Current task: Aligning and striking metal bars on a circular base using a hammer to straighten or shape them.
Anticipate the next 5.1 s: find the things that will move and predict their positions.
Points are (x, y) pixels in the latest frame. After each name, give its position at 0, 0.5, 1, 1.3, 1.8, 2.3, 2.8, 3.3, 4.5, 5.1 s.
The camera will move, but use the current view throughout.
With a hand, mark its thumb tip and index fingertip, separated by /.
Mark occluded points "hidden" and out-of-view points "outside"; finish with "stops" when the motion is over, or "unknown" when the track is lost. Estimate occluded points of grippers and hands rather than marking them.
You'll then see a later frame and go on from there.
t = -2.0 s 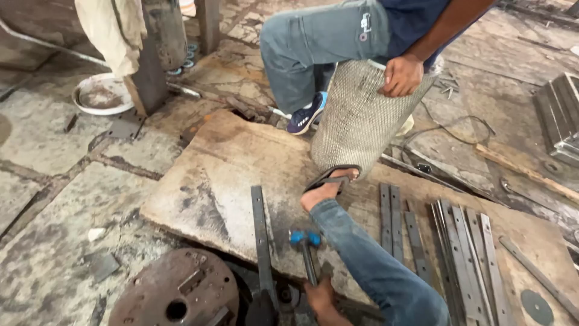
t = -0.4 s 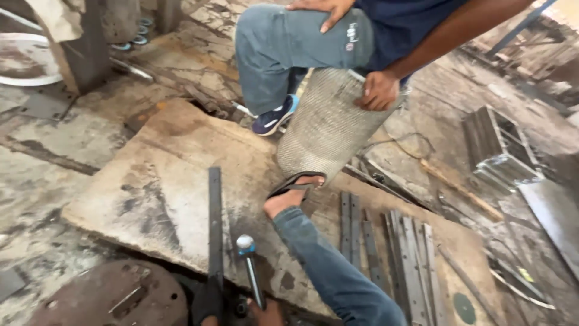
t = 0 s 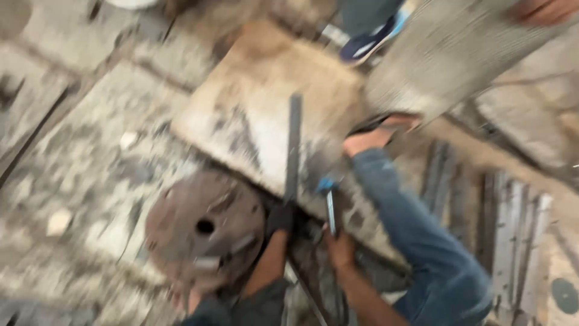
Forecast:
blue-headed hammer with steel handle: (332, 217) (319, 184) (303, 192) (304, 177) (304, 168) (327, 204) (325, 203) (326, 177) (326, 203) (328, 197)
flat steel bar with holes: (293, 152) (288, 166) (289, 186) (290, 189) (289, 195) (294, 196) (293, 166) (296, 168) (279, 168) (296, 149)
left hand: (298, 220)/(289, 224) (290, 215)/(286, 228) (294, 235)/(292, 248) (296, 244)/(295, 255) (294, 252)/(293, 268) (301, 245)/(301, 248) (288, 186)/(307, 203) (299, 183)/(318, 203) (276, 187)/(306, 190) (319, 187)/(297, 169)
right hand: (324, 227)/(331, 237) (309, 203)/(312, 209) (300, 199)/(309, 204) (299, 183)/(308, 189) (298, 175)/(310, 185) (325, 219)/(338, 214) (322, 225)/(335, 216) (328, 229)/(338, 214) (324, 224)/(337, 215) (325, 214)/(339, 208)

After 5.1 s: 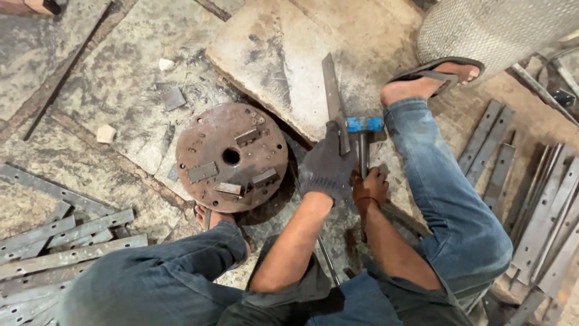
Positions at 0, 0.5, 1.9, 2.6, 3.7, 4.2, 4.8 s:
blue-headed hammer with steel handle: (364, 158) (363, 151) (360, 144) (357, 148) (364, 157) (362, 155) (357, 162)
flat steel bar with holes: (334, 98) (327, 95) (310, 88) (314, 87) (313, 96) (313, 107) (314, 102)
left hand: (353, 141)/(332, 120) (338, 126)/(346, 129) (305, 109)/(328, 130) (310, 111)/(327, 126) (316, 116)/(334, 132) (332, 136)/(342, 150) (319, 121)/(335, 136)
right hand: (357, 175)/(373, 171) (350, 168)/(370, 164) (355, 164)/(368, 159) (351, 166)/(366, 160) (357, 173)/(373, 170) (356, 174)/(374, 171) (347, 180)/(361, 176)

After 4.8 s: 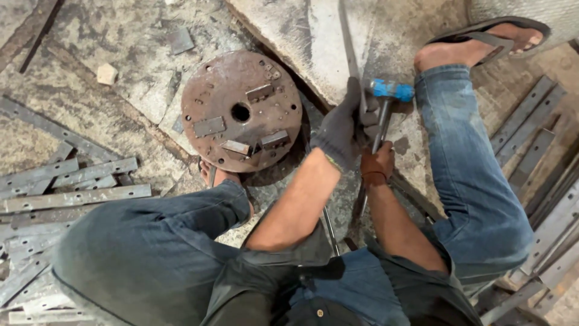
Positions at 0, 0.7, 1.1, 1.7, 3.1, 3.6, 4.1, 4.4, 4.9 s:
blue-headed hammer with steel handle: (381, 129) (376, 139) (401, 102) (401, 99) (395, 101) (383, 132) (372, 100) (354, 61) (364, 63)
flat steel bar with holes: (351, 54) (355, 55) (359, 59) (372, 54) (360, 59) (355, 68) (340, 96) (343, 101) (341, 116)
left hand: (353, 80)/(370, 101) (356, 69)/(372, 84) (391, 89)/(377, 80) (395, 100)/(373, 69) (364, 91)/(381, 103) (356, 104)/(366, 112) (335, 159)/(332, 158) (335, 158)/(328, 166) (335, 169)/(327, 173)
right hand: (366, 149)/(382, 146) (373, 151)/(385, 148) (365, 145)/(382, 149) (372, 133)/(371, 124) (393, 141)/(379, 141) (371, 148)/(381, 149) (371, 128)/(372, 142) (364, 90)/(360, 108) (372, 79)/(372, 103)

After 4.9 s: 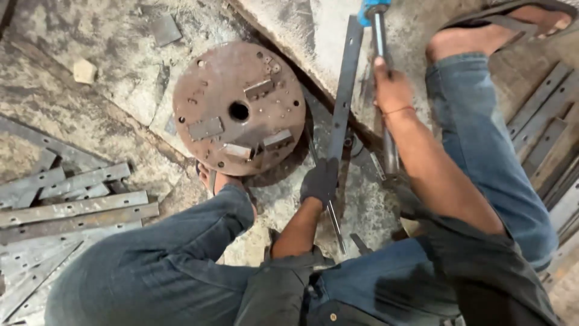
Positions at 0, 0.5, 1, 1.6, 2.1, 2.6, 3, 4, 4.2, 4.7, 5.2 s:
blue-headed hammer with steel handle: (381, 56) (431, 123) (498, 192) stops
flat steel bar with holes: (343, 100) (351, 111) (378, 99) (426, 119) (405, 116) (396, 124) (393, 122) (392, 127) (392, 125) (396, 123) (394, 119)
long narrow square steel bar: (331, 208) (331, 208) (358, 215) (368, 223) (390, 160) (430, 176) (438, 179) (430, 181) (429, 180) (435, 179) (421, 171)
left hand: (336, 159)/(327, 161) (348, 169)/(340, 182) (327, 162)/(304, 162) (337, 193)/(326, 182) (346, 100)/(339, 96) (377, 94)/(376, 89) (379, 97)/(378, 92) (377, 100)/(377, 96) (377, 100)/(377, 97) (380, 99)/(380, 96) (373, 90)/(373, 90)
right hand: (379, 59)/(377, 85) (398, 117)/(411, 114) (378, 121)/(381, 124) (415, 144)/(412, 148) (395, 141)/(397, 144) (390, 147)/(384, 147) (386, 145)/(383, 150) (386, 146)/(384, 146) (385, 146)/(383, 147) (392, 146)/(387, 141) (392, 141)/(394, 126)

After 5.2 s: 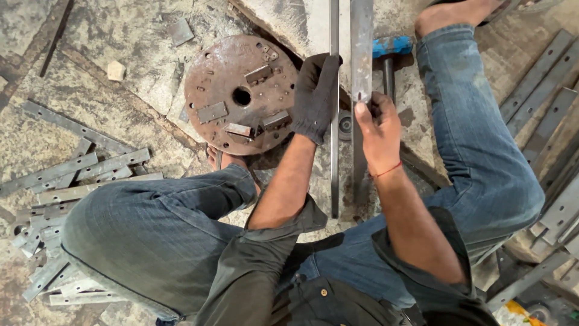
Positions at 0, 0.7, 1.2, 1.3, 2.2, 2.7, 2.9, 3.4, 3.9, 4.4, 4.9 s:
long narrow square steel bar: (335, 91) (338, 96) (340, 99) (340, 99) (342, 98) (342, 99) (347, 97) (350, 89) (345, 95) (345, 102) (345, 103)
left hand: (332, 59)/(337, 62) (337, 66)/(340, 67) (339, 68)/(342, 67) (339, 68)/(342, 67) (340, 68)/(344, 67) stops

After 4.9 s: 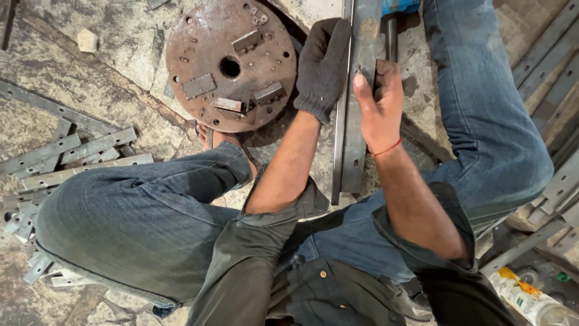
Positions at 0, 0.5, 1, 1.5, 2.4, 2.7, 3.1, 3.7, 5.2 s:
flat steel bar with holes: (365, 59) (364, 58) (363, 61) (368, 56) (360, 63) (364, 67) (364, 66) (363, 66) (340, 67)
long narrow square steel bar: (345, 71) (345, 69) (344, 71) (348, 66) (354, 70) (357, 75) (357, 73) (356, 74) (318, 139)
left hand: (343, 31)/(348, 28) (344, 31)/(349, 31) (342, 33)/(347, 32) (345, 32)/(341, 12) (357, 37)/(351, 8) (358, 39)/(354, 13) (362, 39)/(359, 11) (360, 37)/(356, 12) (316, 128)/(309, 126)
right hand: (358, 78)/(370, 72) (358, 79)/(368, 73) (357, 80)/(369, 74) (360, 77)/(383, 47) (361, 83)/(367, 52) (369, 81)/(374, 53) (370, 81)/(376, 52) (369, 82)/(375, 49) (334, 83)/(345, 64)

